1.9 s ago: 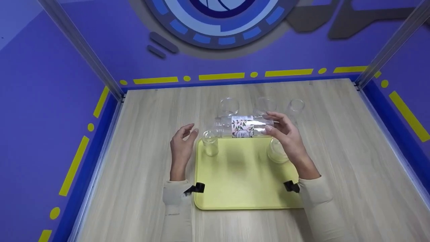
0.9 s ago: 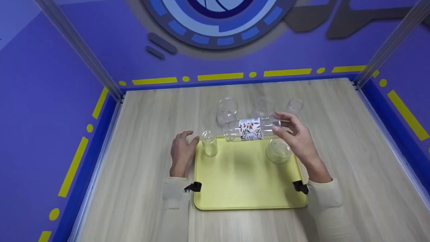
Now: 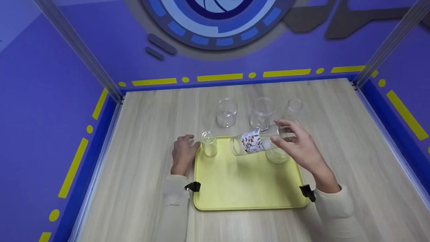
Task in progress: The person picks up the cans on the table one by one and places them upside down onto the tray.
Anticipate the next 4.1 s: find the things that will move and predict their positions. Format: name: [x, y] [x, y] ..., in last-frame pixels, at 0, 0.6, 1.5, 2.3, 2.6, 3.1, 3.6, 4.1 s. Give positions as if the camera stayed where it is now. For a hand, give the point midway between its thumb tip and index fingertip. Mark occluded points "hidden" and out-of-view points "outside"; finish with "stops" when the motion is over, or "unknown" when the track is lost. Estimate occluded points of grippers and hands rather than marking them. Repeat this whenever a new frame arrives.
clear plastic can with floral label: [256, 141] [261, 146] [267, 149] [270, 156] [272, 159] [277, 167] [281, 170] [287, 170]
right hand: [276, 133] [277, 137] [277, 142] [276, 149] [277, 154] [278, 162] [282, 165] [286, 166]

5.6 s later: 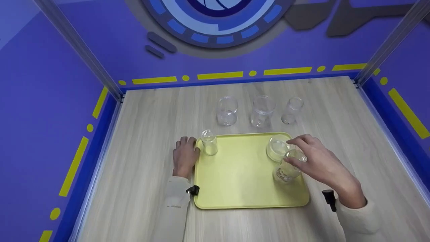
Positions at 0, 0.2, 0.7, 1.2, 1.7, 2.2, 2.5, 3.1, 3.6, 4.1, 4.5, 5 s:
right hand: [289, 154] [290, 151] [290, 145] [291, 138] [293, 129] [297, 118] [301, 111] [302, 107] [303, 105] [300, 103] [296, 101] [295, 102]

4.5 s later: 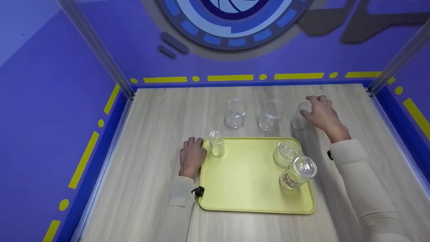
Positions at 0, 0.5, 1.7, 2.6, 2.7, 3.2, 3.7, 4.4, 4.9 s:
right hand: [306, 107] [305, 108] [303, 108] [305, 108] [307, 108] [310, 108] [313, 109] [315, 113] [316, 116]

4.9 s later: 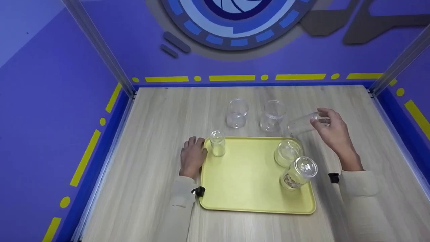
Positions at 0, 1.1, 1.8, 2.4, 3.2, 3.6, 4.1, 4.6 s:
tall narrow clear plastic can: [306, 124] [295, 123] [292, 125] [289, 126] [285, 127] stops
left hand: [207, 147] [207, 147] [208, 147] [207, 147] [208, 147] [208, 147] [207, 146] [204, 135]
right hand: [317, 116] [311, 118] [309, 122] [307, 122] [303, 123] stops

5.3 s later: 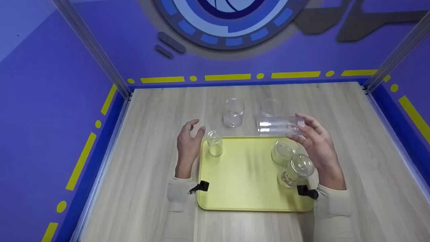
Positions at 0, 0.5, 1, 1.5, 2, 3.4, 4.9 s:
tall narrow clear plastic can: [282, 126] [281, 126] [280, 127] [277, 128] [275, 128] [268, 129] [256, 129]
left hand: [204, 126] [209, 121] [222, 119] [236, 118] [245, 120] [254, 126] [242, 128]
right hand: [300, 122] [300, 122] [299, 122] [296, 122] [293, 123] [288, 124] [298, 122]

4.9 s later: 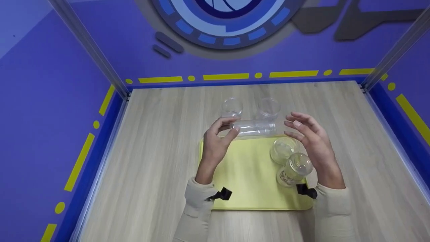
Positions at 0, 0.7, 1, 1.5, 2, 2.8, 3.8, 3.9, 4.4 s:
tall narrow clear plastic can: [254, 128] [239, 133] [233, 136] [227, 140] [223, 146] [218, 154] [217, 165] [216, 165] [214, 167]
left hand: [240, 127] [228, 131] [224, 132] [221, 136] [220, 141] [219, 149] [220, 157] stops
right hand: [295, 121] [304, 117] [305, 117] [306, 118] [304, 121] [304, 127] [299, 136] [299, 136] [297, 139]

